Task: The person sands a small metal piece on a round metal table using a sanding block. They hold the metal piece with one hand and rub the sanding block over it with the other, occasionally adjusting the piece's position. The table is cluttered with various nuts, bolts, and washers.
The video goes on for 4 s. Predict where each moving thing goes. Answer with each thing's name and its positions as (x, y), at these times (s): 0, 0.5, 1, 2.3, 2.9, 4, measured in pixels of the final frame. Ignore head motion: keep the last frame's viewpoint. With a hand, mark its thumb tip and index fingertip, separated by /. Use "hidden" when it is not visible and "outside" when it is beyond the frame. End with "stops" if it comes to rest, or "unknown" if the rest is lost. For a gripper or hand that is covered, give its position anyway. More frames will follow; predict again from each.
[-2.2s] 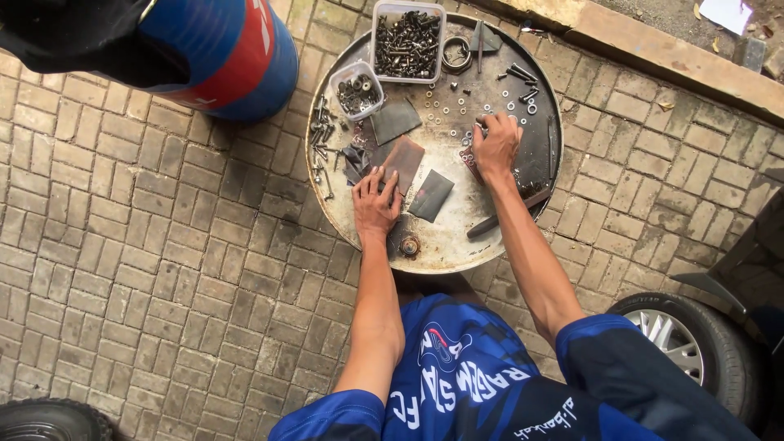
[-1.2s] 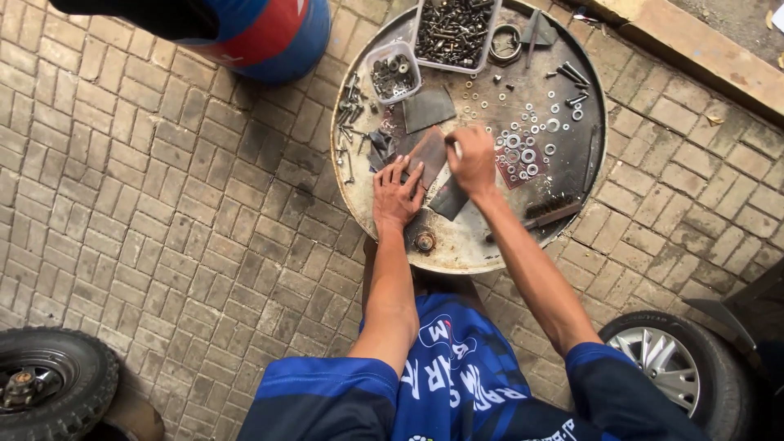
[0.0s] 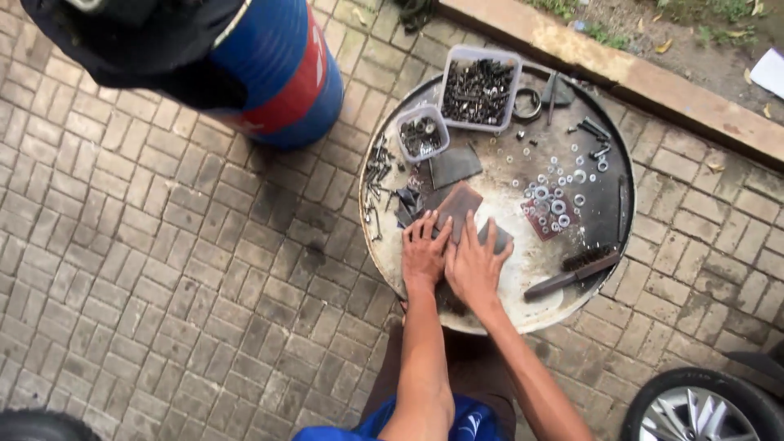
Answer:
right hand: (453, 246)/(466, 221) (452, 251)/(459, 223) (460, 237)/(469, 207) (436, 233)/(454, 211) (438, 204)/(467, 180) (428, 196)/(454, 192)

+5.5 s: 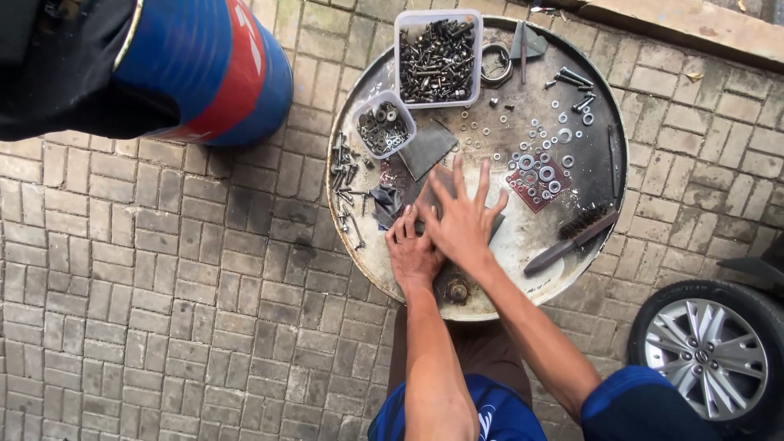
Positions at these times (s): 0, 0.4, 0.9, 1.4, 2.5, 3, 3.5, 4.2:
small metal piece: hidden hidden hidden hidden hidden (436, 194) (446, 171) hidden
right hand: (417, 203)/(431, 177) (424, 194)/(439, 173) (415, 227)/(421, 202) (432, 197)/(433, 176) (437, 194)/(437, 189) (430, 191)/(432, 189) (440, 173)/(445, 176) (426, 201)/(429, 205)

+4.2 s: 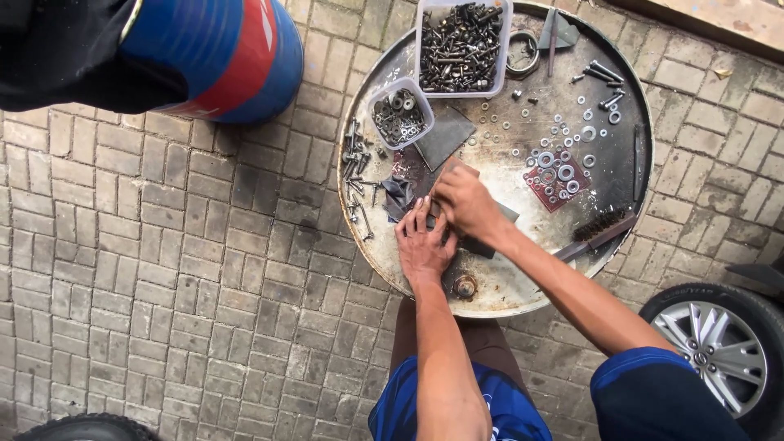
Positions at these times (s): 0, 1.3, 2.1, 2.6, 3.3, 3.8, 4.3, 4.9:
small metal piece: hidden hidden (461, 209) (460, 222) (476, 182) (467, 210) (456, 224) (475, 173)
right hand: (438, 196)/(441, 201) (443, 192)/(446, 196) (459, 210)/(461, 213) (461, 219)/(462, 221) (472, 182)/(474, 186) (462, 209)/(463, 215) (458, 225)/(459, 230) (473, 173)/(478, 177)

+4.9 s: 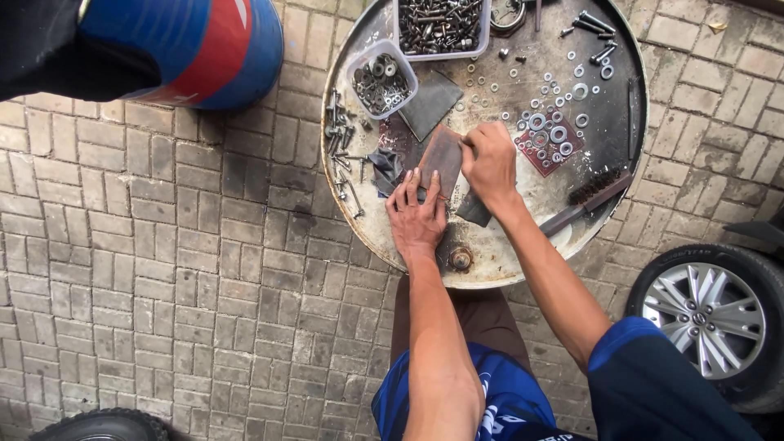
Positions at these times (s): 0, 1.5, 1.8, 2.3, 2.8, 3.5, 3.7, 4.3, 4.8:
small metal piece: (464, 142) hidden (444, 192) (452, 169) (459, 145) hidden hidden hidden (466, 154)
right hand: (462, 142)/(467, 146) (454, 156)/(455, 168) (445, 189)/(447, 195) (457, 164)/(455, 174) (461, 144)/(461, 148) (450, 176)/(451, 182) (447, 175)/(447, 183) (455, 169)/(455, 177) (455, 150)/(459, 150)

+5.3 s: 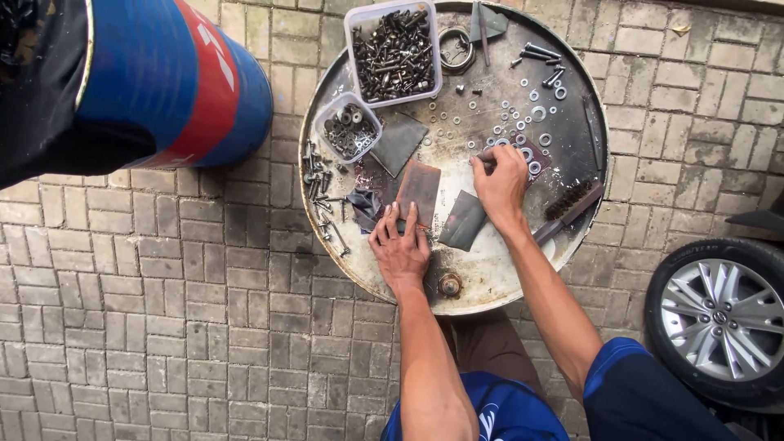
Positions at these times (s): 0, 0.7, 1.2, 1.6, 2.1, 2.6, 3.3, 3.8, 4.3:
small metal piece: (483, 160) (468, 148) (447, 150) (433, 193) hidden hidden hidden hidden hidden
right hand: (474, 160)/(482, 161) (463, 147)/(465, 144) (439, 156)/(442, 152) (441, 205)/(430, 197) (441, 219)/(431, 180) (392, 245)/(418, 207) (382, 231)/(412, 200) (397, 238)/(419, 200) (394, 207)/(427, 177)

